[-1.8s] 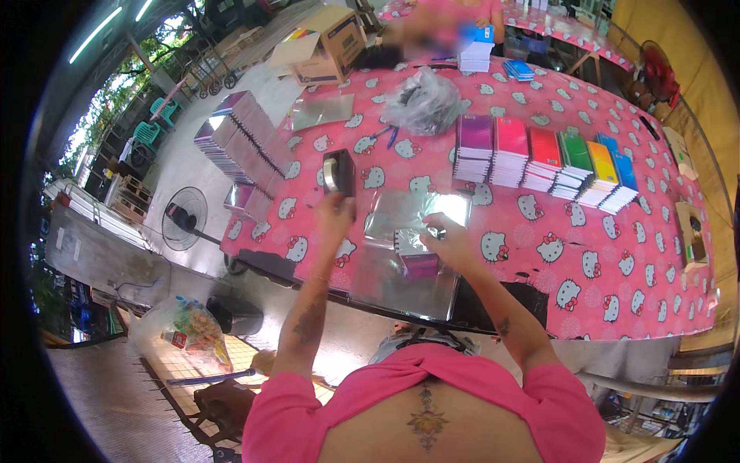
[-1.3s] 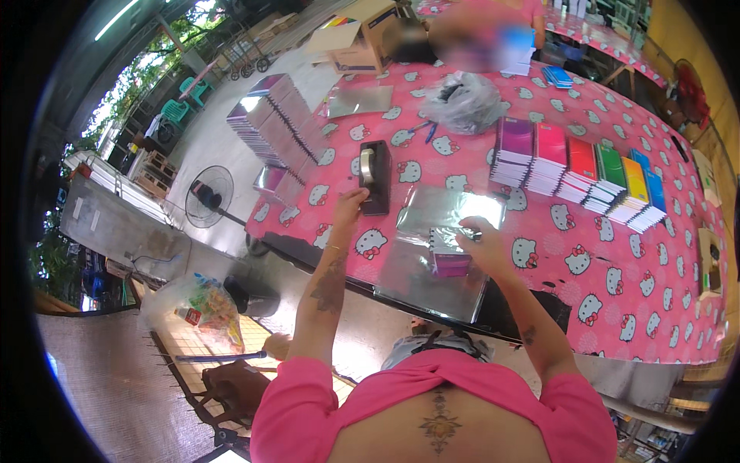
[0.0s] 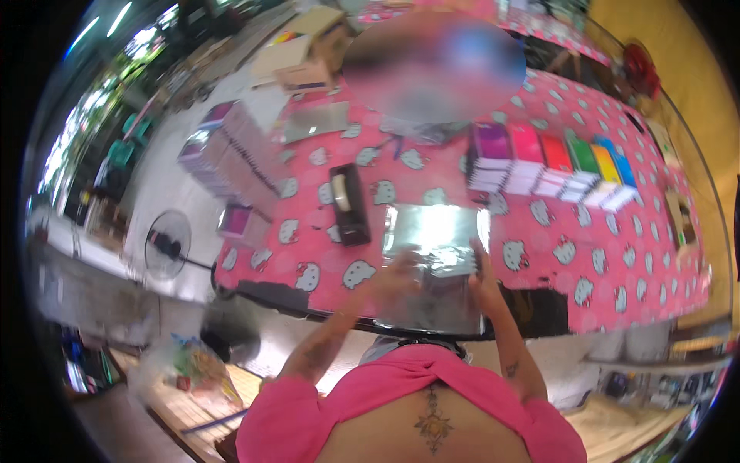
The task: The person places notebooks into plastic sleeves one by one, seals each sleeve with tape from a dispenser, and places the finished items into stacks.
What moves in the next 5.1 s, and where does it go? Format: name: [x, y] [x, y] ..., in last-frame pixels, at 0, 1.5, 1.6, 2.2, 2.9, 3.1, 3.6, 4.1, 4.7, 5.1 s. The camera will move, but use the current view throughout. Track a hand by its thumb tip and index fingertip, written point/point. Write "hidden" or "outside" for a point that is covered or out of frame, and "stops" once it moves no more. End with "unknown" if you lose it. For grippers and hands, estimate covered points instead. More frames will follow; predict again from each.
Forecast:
plastic-wrapped notebook pack: [445, 264] [234, 211] stops
blue spiral notebook: [623, 169] [623, 169] [626, 175] [596, 270] [606, 261] hidden hidden hidden hidden hidden
yellow spiral notebook: [605, 163] [605, 163] [605, 163] [606, 227] [599, 262] [576, 277] hidden hidden hidden hidden
green spiral notebook: [582, 156] [582, 156] [582, 156] [582, 156] [592, 258] [592, 268] [599, 264] [599, 264] hidden hidden
pink spiral notebook: [525, 144] [525, 144] [525, 144] [525, 144] [561, 148] [573, 196] [583, 282] hidden hidden hidden
yellow spiral notebook: hidden hidden hidden [628, 170] [628, 170] [628, 170] [615, 190] [602, 268] hidden hidden
red spiral notebook: [556, 154] [556, 154] [556, 154] [556, 154] [556, 154] [556, 154] [555, 158] [593, 281] [596, 295] [596, 295]
blue spiral notebook: hidden hidden hidden [659, 182] [659, 182] [659, 182] [659, 182] [650, 182] [593, 285] [583, 290]
green spiral notebook: hidden hidden hidden hidden [607, 162] [607, 162] [607, 162] [607, 162] [605, 270] [606, 274]
left hand: [425, 276]/[422, 253] [464, 187]/[439, 164] [573, 217]/[570, 185] [589, 252]/[603, 242] [556, 182]/[561, 165] [590, 231]/[582, 227] [552, 179]/[557, 161] [592, 249]/[598, 233] [574, 292]/[588, 281] [503, 154]/[493, 134]
right hand: [466, 276]/[473, 239] [599, 214]/[613, 196] [620, 198]/[631, 180] [604, 272]/[609, 257] [588, 277]/[588, 263] [592, 264]/[594, 252] [601, 225]/[599, 213] [618, 212]/[626, 195] [595, 271]/[593, 264] [608, 260]/[608, 252]

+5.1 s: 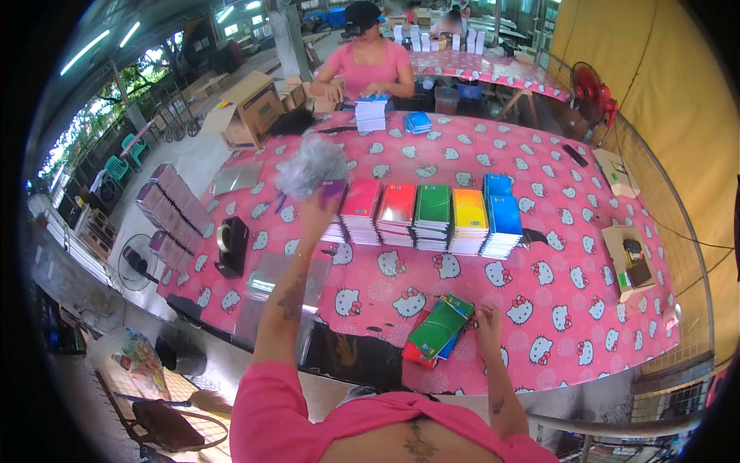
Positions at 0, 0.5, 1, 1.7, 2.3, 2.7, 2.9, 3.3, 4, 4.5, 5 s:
bundle of assorted notebooks: hidden hidden hidden [414, 340] [368, 337] [367, 344] [368, 345] [374, 353] [294, 319] [286, 295] [284, 295]
yellow spiral notebook: [469, 210] [477, 208] [448, 316] [413, 305] hidden hidden hidden hidden hidden hidden hidden
purple spiral notebook: [331, 196] [366, 180] [428, 331] [417, 335] hidden hidden hidden hidden hidden hidden hidden
left hand: [340, 206]/[331, 188] [345, 186]/[344, 176] [443, 309]/[452, 291] [384, 349]/[390, 325] [372, 355]/[366, 310] [372, 359]/[367, 322] [369, 360]/[369, 324] [385, 375]/[381, 326] [284, 304]/[287, 301] [282, 279]/[282, 291] [273, 275]/[280, 285]
right hand: [482, 312]/[484, 303] [469, 241]/[475, 220] [463, 314]/[458, 304] [421, 323]/[413, 323] [362, 348]/[397, 320] [359, 355]/[391, 325] [362, 356]/[389, 327] [366, 356]/[386, 329] [325, 326]/[331, 315] [319, 328]/[331, 283] [312, 297]/[317, 298]

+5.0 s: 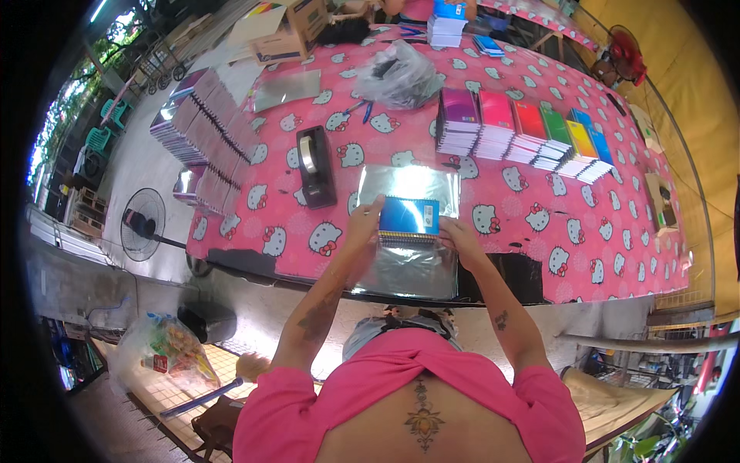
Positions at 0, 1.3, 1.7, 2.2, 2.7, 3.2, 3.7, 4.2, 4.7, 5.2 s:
clear plastic sheet: [406, 234] [407, 227] [408, 215] [411, 210] [410, 208] [407, 207] [406, 207] [410, 205] [409, 213] [406, 217]
left hand: [384, 198]/[379, 210] [378, 267]/[375, 261] [370, 238]/[370, 234] [372, 216]/[376, 218] [374, 216]/[378, 217] [369, 212]/[372, 214] [403, 173]/[402, 167] [400, 179]/[403, 174] [396, 195]/[400, 189] [399, 218]/[403, 208]
right hand: [443, 219]/[437, 221] [432, 267]/[438, 266] [445, 253]/[447, 246] [449, 230]/[448, 232] [444, 226]/[442, 229] [428, 234]/[437, 215] [390, 255]/[389, 227] [394, 254]/[390, 226] [391, 254]/[389, 226] [389, 252]/[389, 233]

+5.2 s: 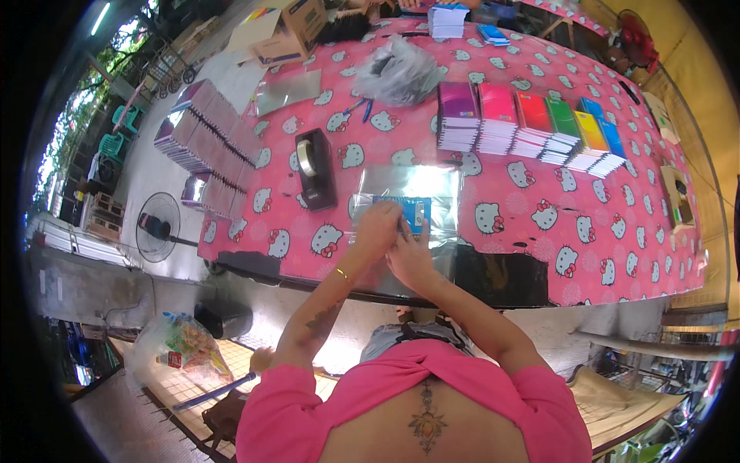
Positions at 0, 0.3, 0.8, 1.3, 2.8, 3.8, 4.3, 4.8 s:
left hand: [395, 219]/[399, 208] [396, 219]/[400, 208] [394, 212]/[396, 203] [361, 192]/[367, 201] [400, 225]/[405, 211] [314, 205]/[318, 204] [397, 203]/[394, 208] [398, 224]/[378, 231]
right hand: [387, 253]/[387, 234] [389, 253]/[387, 234] [409, 217]/[402, 202] [410, 219]/[403, 204] [411, 235]/[411, 205] [416, 239]/[414, 213] [413, 240]/[411, 218] [407, 234]/[408, 206]

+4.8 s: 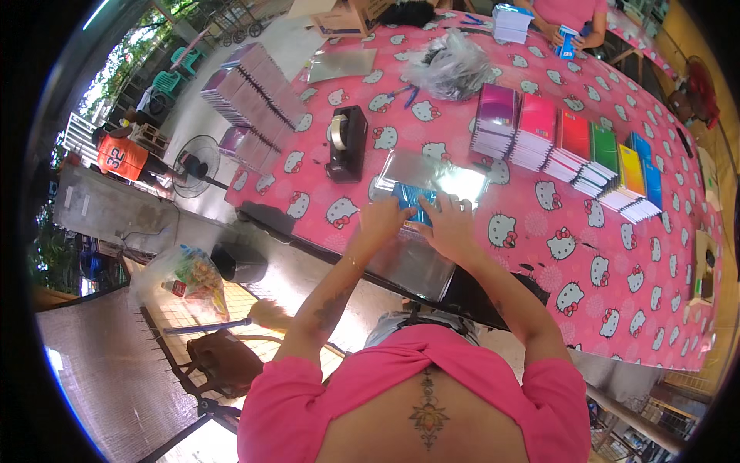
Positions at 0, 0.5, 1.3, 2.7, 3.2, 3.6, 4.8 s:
clear plastic sheet: [419, 207] [411, 192] [405, 206] [416, 199] [419, 195] [419, 206] [418, 204]
left hand: [413, 213]/[392, 215] [384, 197]/[387, 186] [339, 158]/[341, 158] [426, 183]/[430, 162] [410, 187]/[417, 171] [408, 199]/[410, 184] [337, 158]/[338, 158]
right hand: [416, 224]/[424, 198] [443, 154]/[433, 173] [384, 203]/[382, 184] [426, 224]/[418, 204] [420, 180]/[418, 164] [425, 200]/[424, 191] [427, 187]/[437, 169]

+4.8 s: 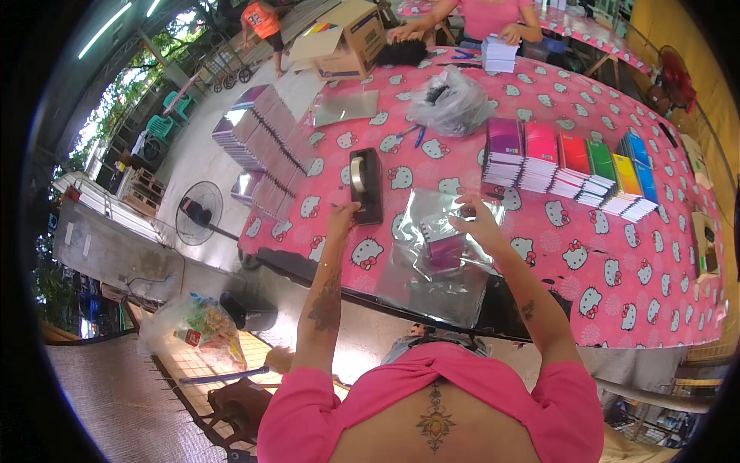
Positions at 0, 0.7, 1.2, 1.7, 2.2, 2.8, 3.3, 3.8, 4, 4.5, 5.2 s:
bundle of assorted notebooks: [444, 247] [445, 242] [446, 242] [456, 233] [454, 257] [441, 263] [443, 259] stops
clear plastic sheet: [444, 238] [445, 234] [447, 234] [456, 230] [454, 250] [441, 260] [444, 256] stops
left hand: [356, 202]/[356, 201] [434, 212]/[432, 205] [451, 216]/[448, 199] [442, 246]/[429, 218] [416, 220]/[413, 210] [359, 216]/[362, 219] [428, 234]/[436, 227] [453, 233]/[460, 230] [454, 233]/[463, 229] [461, 237]/[464, 198] [443, 238]/[449, 226]
right hand: [451, 222]/[457, 204] [451, 220]/[459, 203] [455, 220]/[461, 200] [459, 251]/[449, 242] [464, 234]/[460, 219] [429, 250]/[431, 240] [428, 256]/[435, 237] [455, 276]/[455, 250] [457, 275]/[452, 249] [455, 278]/[448, 255] [452, 244]/[452, 222]

